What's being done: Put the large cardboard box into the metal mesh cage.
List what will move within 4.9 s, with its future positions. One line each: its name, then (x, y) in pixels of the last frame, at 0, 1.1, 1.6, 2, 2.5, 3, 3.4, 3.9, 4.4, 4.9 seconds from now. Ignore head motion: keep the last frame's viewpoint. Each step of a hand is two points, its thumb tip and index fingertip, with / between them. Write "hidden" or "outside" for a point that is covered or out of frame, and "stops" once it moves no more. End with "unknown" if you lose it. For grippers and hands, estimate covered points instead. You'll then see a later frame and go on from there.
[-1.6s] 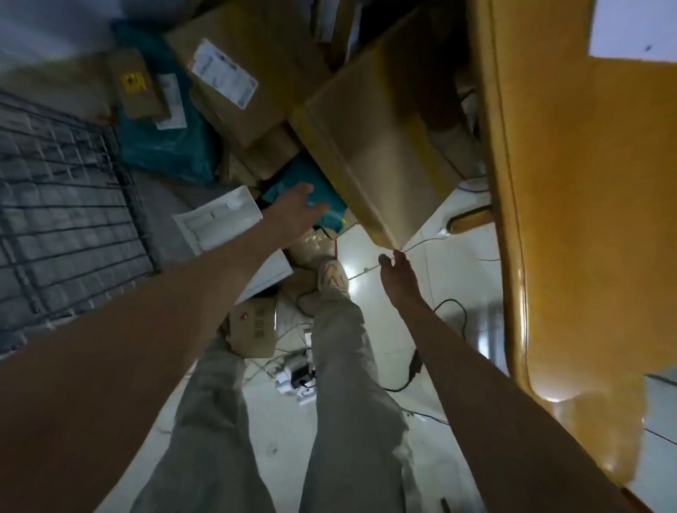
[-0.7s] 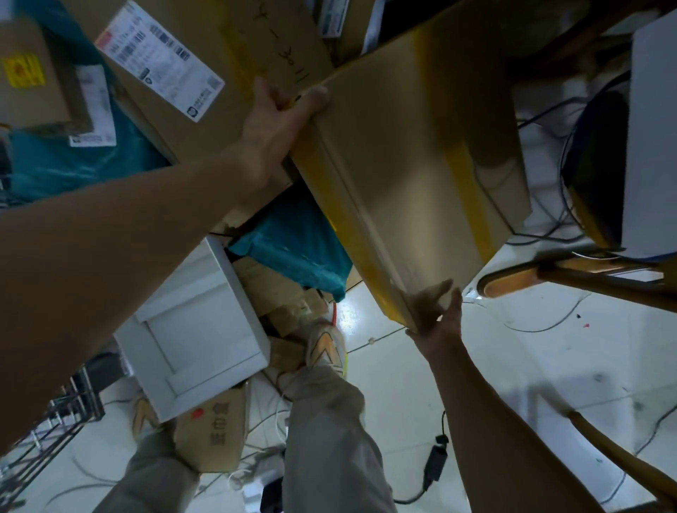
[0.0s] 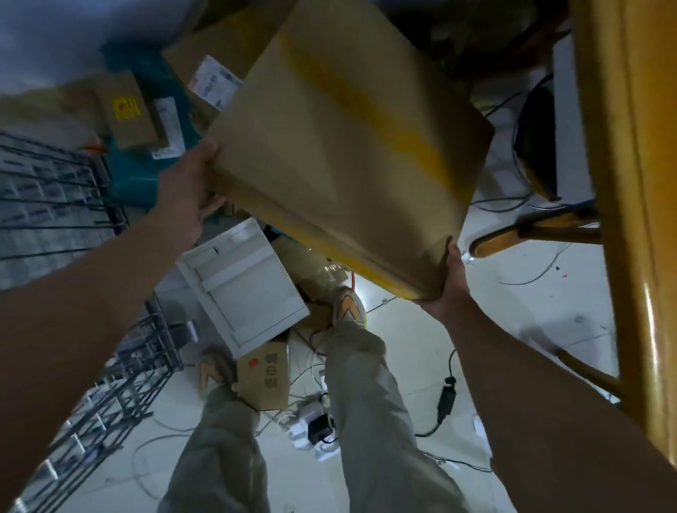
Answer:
large cardboard box with yellow tape: (349, 148) hidden hidden hidden hidden hidden hidden hidden hidden outside

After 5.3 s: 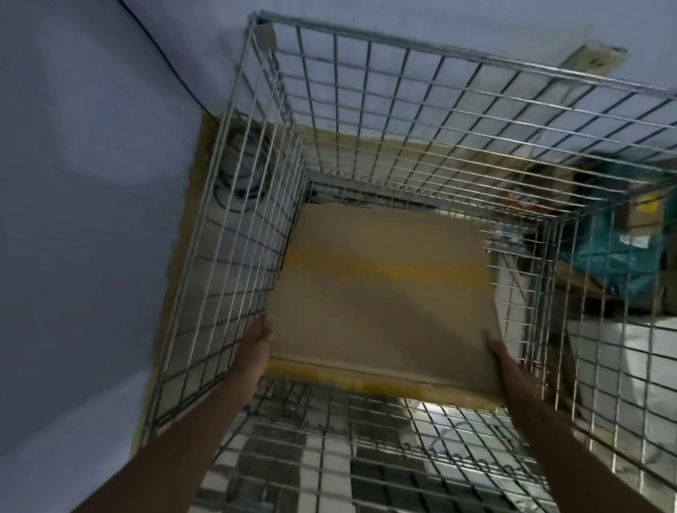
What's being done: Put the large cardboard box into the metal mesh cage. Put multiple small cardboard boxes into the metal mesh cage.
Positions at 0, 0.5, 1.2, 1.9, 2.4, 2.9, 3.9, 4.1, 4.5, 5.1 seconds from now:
large cardboard box with yellow tape: (386, 301) (384, 297) (379, 246) (374, 236) (375, 233) (371, 245) (355, 258) stops
left hand: (271, 321)/(267, 310) (278, 326)/(282, 311) (279, 276)/(279, 258) (280, 274)/(277, 261) (280, 274)/(275, 261) (282, 300)/(278, 288) (499, 476)/(470, 427) outside unknown
right hand: (492, 334)/(486, 356) (473, 351)/(466, 356) (453, 308)/(445, 308) (435, 306)/(433, 304) (433, 298)/(443, 296) (439, 313)/(444, 307) outside outside unknown

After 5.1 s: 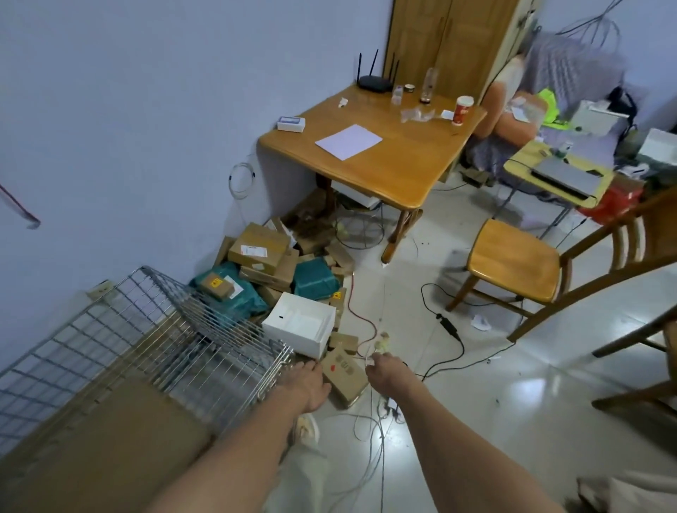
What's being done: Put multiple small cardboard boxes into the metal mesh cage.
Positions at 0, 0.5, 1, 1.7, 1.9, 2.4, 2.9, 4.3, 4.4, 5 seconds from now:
small cardboard box with noodle maker drawing: (275, 274) (275, 274) (275, 274) (275, 274) (275, 274) (275, 274) (275, 274) (288, 269) (286, 271) (200, 188)
left hand: (328, 381)/(318, 366) (334, 327)/(329, 323) (318, 283)/(310, 286) (295, 257)/(285, 260) (288, 254)/(279, 260) (289, 259)/(283, 267) (285, 274)/(284, 280) (266, 257)/(271, 270) (265, 262)/(271, 274) (195, 184)/(206, 202)
right hand: (370, 365)/(374, 361) (377, 328)/(381, 331) (361, 284)/(363, 284) (329, 251)/(332, 251) (321, 243)/(325, 245) (313, 246)/(316, 247) (301, 267)/(304, 269) (301, 249)/(308, 256) (299, 247)/(307, 253) (228, 163)/(228, 172)

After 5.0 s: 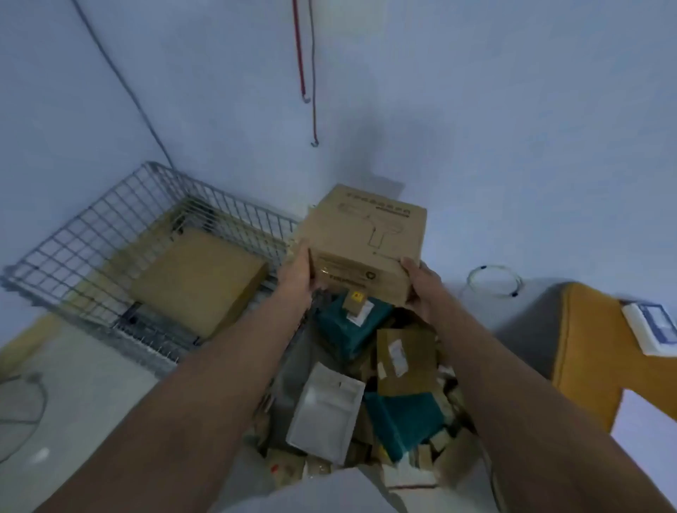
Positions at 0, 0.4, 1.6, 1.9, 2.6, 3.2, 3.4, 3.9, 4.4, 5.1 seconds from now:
small cardboard box with noodle maker drawing: (362, 241) (222, 264) (174, 343) (179, 333) (214, 314) (219, 322) (222, 321) (250, 298) (256, 314) (260, 318)
left hand: (313, 237)/(316, 258) (161, 282)/(171, 295) (127, 335)/(122, 361) (147, 315)/(139, 334) (189, 301)/(176, 318) (196, 314)/(188, 325) (199, 316)/(190, 328) (220, 299)/(218, 306) (222, 324)/(221, 330) (223, 335)/(223, 341)
right hand: (401, 258)/(400, 264) (265, 271)/(273, 269) (206, 350)/(221, 366) (216, 337)/(219, 355) (232, 320)/(243, 333) (243, 333)/(235, 343) (248, 335)/(240, 340) (265, 319)/(268, 328) (261, 347)/(270, 354) (266, 351)/(265, 354)

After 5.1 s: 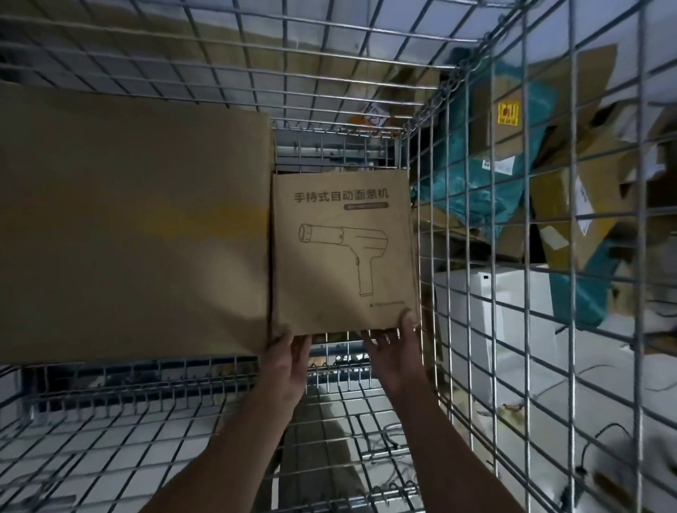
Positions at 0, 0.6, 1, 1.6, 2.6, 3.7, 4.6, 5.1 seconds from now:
small cardboard box with noodle maker drawing: (344, 251) (350, 231) (351, 224) (339, 199) stops
left hand: (295, 323)/(295, 326) (302, 314)/(306, 313) (310, 298)/(313, 299) (315, 304)/(309, 317) unknown
right hand: (407, 312)/(388, 309) (405, 300)/(390, 292) (403, 284)/(385, 282) (370, 305)/(366, 297) unknown

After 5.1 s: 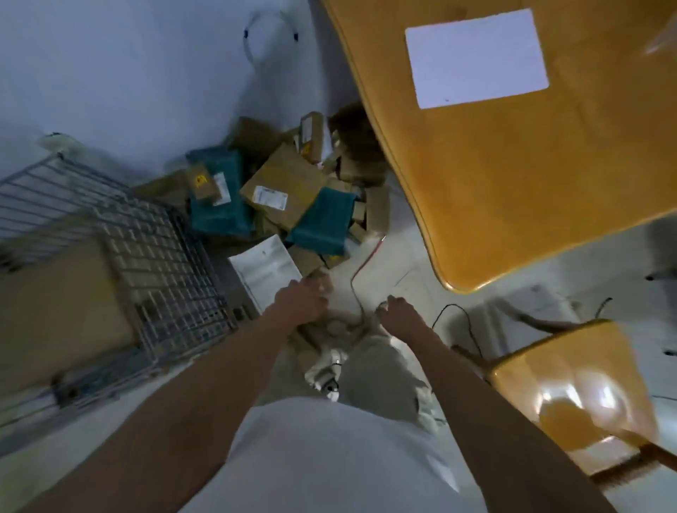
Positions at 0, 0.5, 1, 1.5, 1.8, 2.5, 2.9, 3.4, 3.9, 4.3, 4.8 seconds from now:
white open box: (267, 272) (267, 272) (267, 272) (267, 272) (267, 272) (265, 265) (286, 255) (394, 241) (393, 246) (395, 252) (395, 252)
taped cardboard box with shipping label and handwriting: (284, 187) (284, 187) (284, 187) (284, 187) (284, 187) (284, 187) (284, 187) (284, 187) (284, 187) (284, 187) (316, 192)
left hand: (321, 297)/(315, 285) (342, 230)/(334, 229) (315, 217)/(306, 225) (294, 234)/(283, 237) (289, 256)/(277, 262) (294, 267)/(292, 259) (322, 253)/(319, 246) (334, 251)/(334, 244) (328, 261)/(325, 255) (317, 254)/(314, 250) (297, 215)/(287, 217)
right hand: (381, 312)/(390, 307) (386, 243)/(393, 240) (363, 210)/(369, 206) (331, 215)/(335, 220) (307, 232)/(314, 238) (291, 241)/(298, 245) (328, 227)/(329, 232) (395, 264)/(393, 271) (372, 259)/(371, 257) (339, 242)/(343, 240) (348, 206)/(361, 201)

